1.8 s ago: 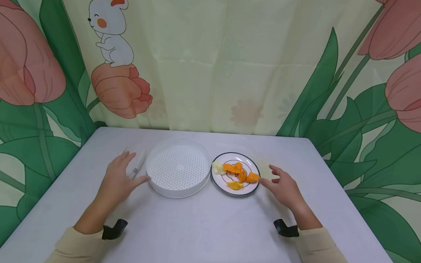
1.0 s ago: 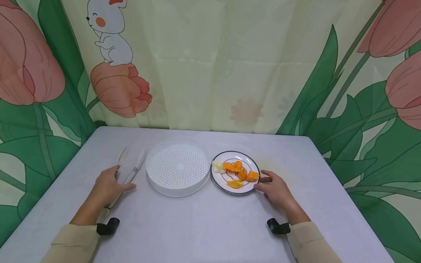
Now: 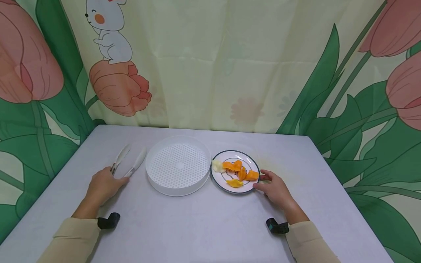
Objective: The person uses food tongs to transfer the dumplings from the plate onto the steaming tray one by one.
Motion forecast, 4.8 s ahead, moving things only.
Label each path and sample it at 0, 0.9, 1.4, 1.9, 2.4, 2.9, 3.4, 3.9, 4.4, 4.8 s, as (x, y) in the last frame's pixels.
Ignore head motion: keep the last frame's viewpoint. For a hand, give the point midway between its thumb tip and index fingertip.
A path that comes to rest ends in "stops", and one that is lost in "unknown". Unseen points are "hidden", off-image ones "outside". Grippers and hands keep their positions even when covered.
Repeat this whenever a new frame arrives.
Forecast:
white and metal food tongs: (122, 170) (145, 162) (176, 170) (198, 178) (207, 179) (211, 179) (200, 169) (177, 157) (163, 152) (159, 152)
yellow dumpling: (235, 183) (235, 183) (235, 183) (235, 183) (235, 183) (235, 182) (227, 168) (206, 151) (188, 142) (180, 143)
left hand: (120, 178) (141, 166) (175, 172) (197, 180) (206, 181) (208, 183) (197, 172) (174, 160) (159, 155) (155, 156)

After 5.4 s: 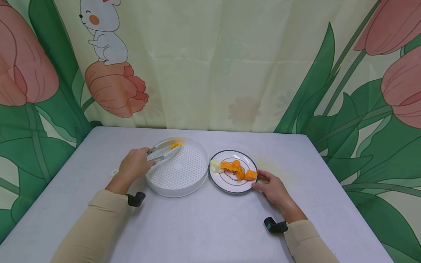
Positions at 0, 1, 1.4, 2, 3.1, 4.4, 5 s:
white and metal food tongs: (157, 154) (180, 158) (207, 172) (217, 179) (206, 173) (162, 157) (161, 157)
orange dumpling: (240, 174) (240, 174) (240, 174) (240, 174) (235, 168) (188, 146) (187, 149)
left hand: (152, 158) (180, 162) (205, 176) (215, 184) (203, 176) (160, 160) (159, 161)

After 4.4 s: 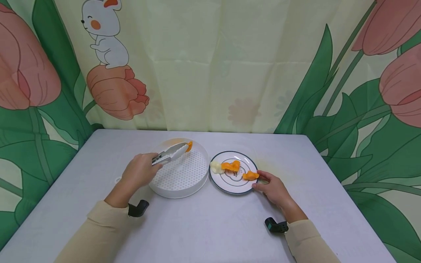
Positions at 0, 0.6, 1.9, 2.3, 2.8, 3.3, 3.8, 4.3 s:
white and metal food tongs: (162, 158) (162, 158) (192, 165) (201, 170) (211, 171) (219, 176) (223, 176) (225, 177)
left hand: (160, 161) (160, 162) (192, 169) (200, 173) (209, 176) (217, 179) (222, 181) (223, 181)

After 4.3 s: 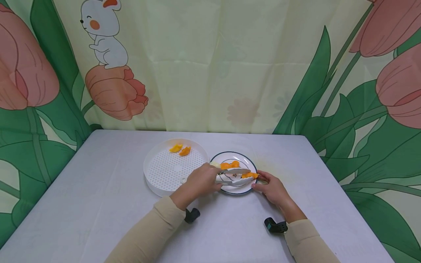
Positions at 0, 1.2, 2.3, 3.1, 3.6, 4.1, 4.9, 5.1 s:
white and metal food tongs: (224, 178) (180, 156) (170, 160) (183, 162) (195, 169) (203, 170) (207, 168) (207, 168)
orange dumpling: (250, 175) (208, 146) (197, 156) stops
left hand: (223, 182) (179, 161) (167, 164) (183, 166) (196, 172) (202, 175) stops

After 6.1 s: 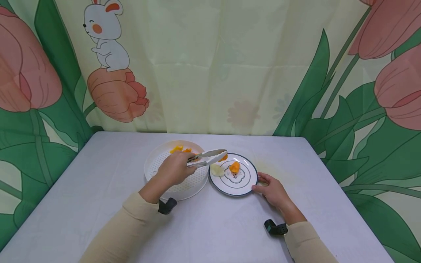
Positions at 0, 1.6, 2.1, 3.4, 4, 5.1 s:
white and metal food tongs: (199, 160) (145, 159) (145, 161) (175, 165) (190, 171) (205, 173)
orange dumpling: (224, 157) (168, 151) (167, 151) (174, 161) stops
left hand: (197, 164) (141, 165) (141, 166) (173, 169) (189, 176) (202, 178)

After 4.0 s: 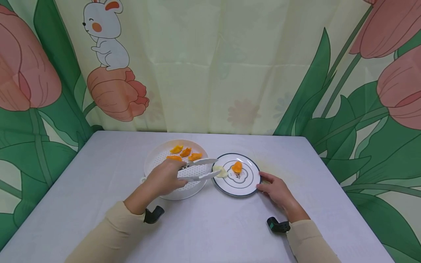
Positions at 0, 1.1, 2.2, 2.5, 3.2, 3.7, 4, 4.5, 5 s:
white and metal food tongs: (189, 170) (204, 172) (209, 171) (210, 171) (204, 166) (183, 158) (173, 160) (166, 164) (162, 166)
pale white dumpling: (220, 171) (220, 171) (227, 170) (227, 169) (226, 161) (206, 150) (198, 151) (189, 156) (184, 159)
left hand: (189, 175) (202, 177) (207, 176) (207, 177) (203, 171) (181, 164) (171, 165) (163, 169) (159, 172)

